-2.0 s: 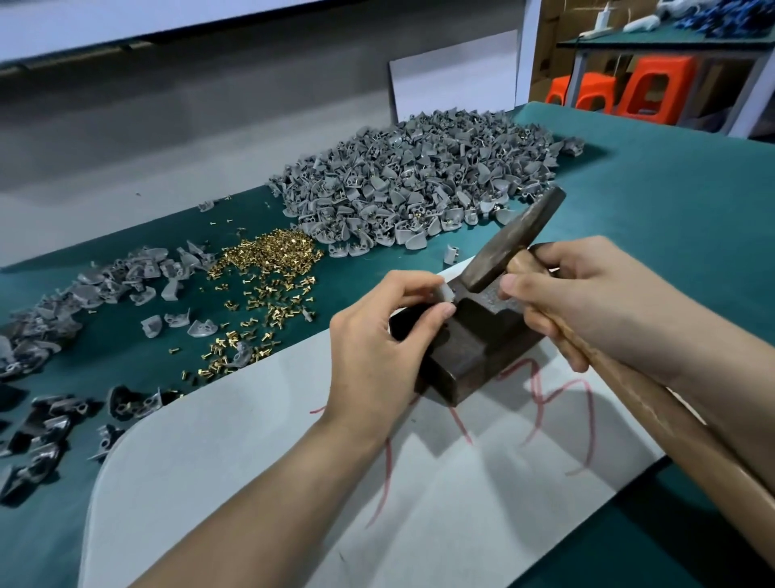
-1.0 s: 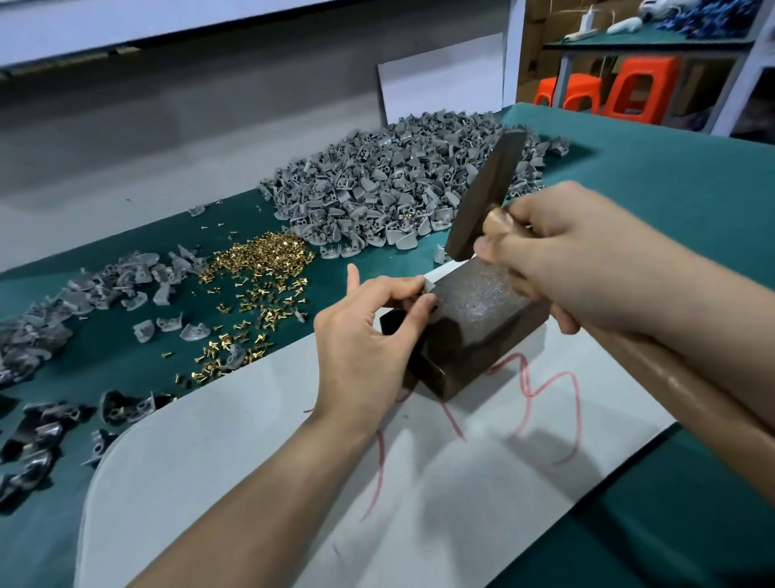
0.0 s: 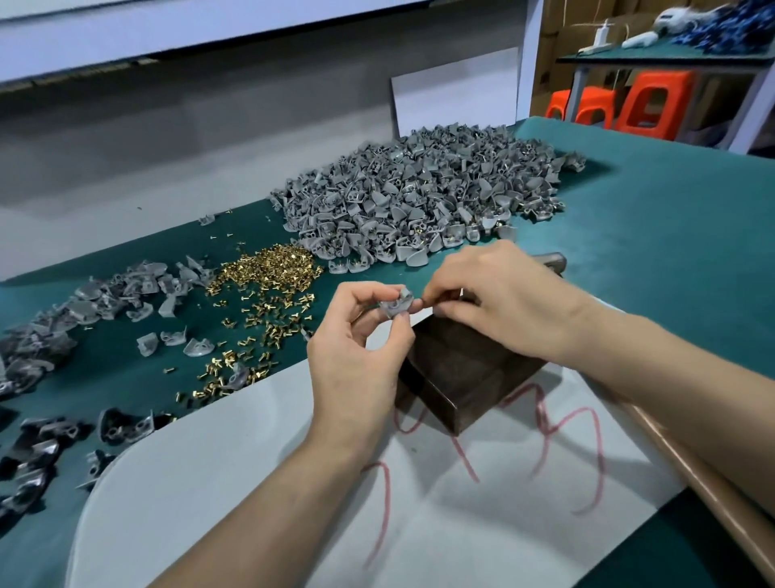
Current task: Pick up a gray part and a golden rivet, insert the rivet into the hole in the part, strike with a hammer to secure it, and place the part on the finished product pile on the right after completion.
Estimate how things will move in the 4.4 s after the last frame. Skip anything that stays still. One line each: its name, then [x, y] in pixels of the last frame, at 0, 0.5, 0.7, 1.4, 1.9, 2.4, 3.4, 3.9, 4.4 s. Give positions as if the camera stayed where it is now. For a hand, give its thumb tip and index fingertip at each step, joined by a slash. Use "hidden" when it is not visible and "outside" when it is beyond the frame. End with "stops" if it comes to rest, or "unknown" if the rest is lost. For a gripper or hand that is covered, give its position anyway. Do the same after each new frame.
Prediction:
small gray plastic part: [397, 302] [423, 317] [424, 320] [403, 318] [427, 292] [426, 289] [424, 291] [427, 291] [432, 294]
golden rivet: [461, 292] hidden hidden hidden hidden hidden hidden [438, 294] [441, 303]
left hand: [407, 314]/[400, 298] [437, 316]/[426, 300] [444, 310]/[437, 299] [415, 307]/[424, 298] [412, 307]/[414, 254] [421, 303]/[420, 261] [426, 307]/[415, 267] [429, 307]/[423, 279] [435, 308]/[431, 273]
right hand: [428, 303]/[415, 297] [423, 290]/[420, 260] [423, 299]/[419, 267] [428, 312]/[423, 301] [430, 289]/[438, 288] [430, 290]/[443, 286] [431, 295]/[439, 293] [437, 293]/[439, 296] [444, 295]/[446, 303]

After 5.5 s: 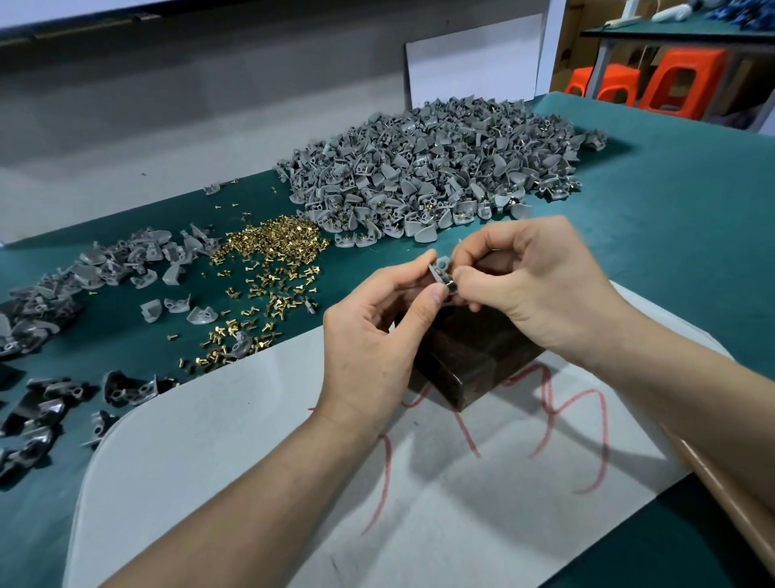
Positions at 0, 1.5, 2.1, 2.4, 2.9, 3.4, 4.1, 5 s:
wooden-handled hammer: [690, 455] [690, 455] [724, 306] [744, 398] [762, 373] [753, 404] [703, 322] [687, 334]
small gray plastic part: [442, 274] [432, 276] [472, 315] stops
golden rivet: [451, 285] [438, 272] [471, 309] stops
left hand: [443, 291]/[438, 254] [435, 291]/[428, 270] [461, 316]/[460, 319] [457, 315]/[457, 319] [455, 314]/[452, 320] [456, 315]/[456, 320] [462, 311]/[468, 326] [453, 313]/[454, 337]
right hand: [445, 278]/[452, 286] [522, 225]/[540, 237] [583, 189]/[592, 224] [500, 255]/[558, 293] [503, 182]/[547, 247] [498, 217]/[537, 274] [544, 172]/[553, 225] [565, 229]/[567, 269]

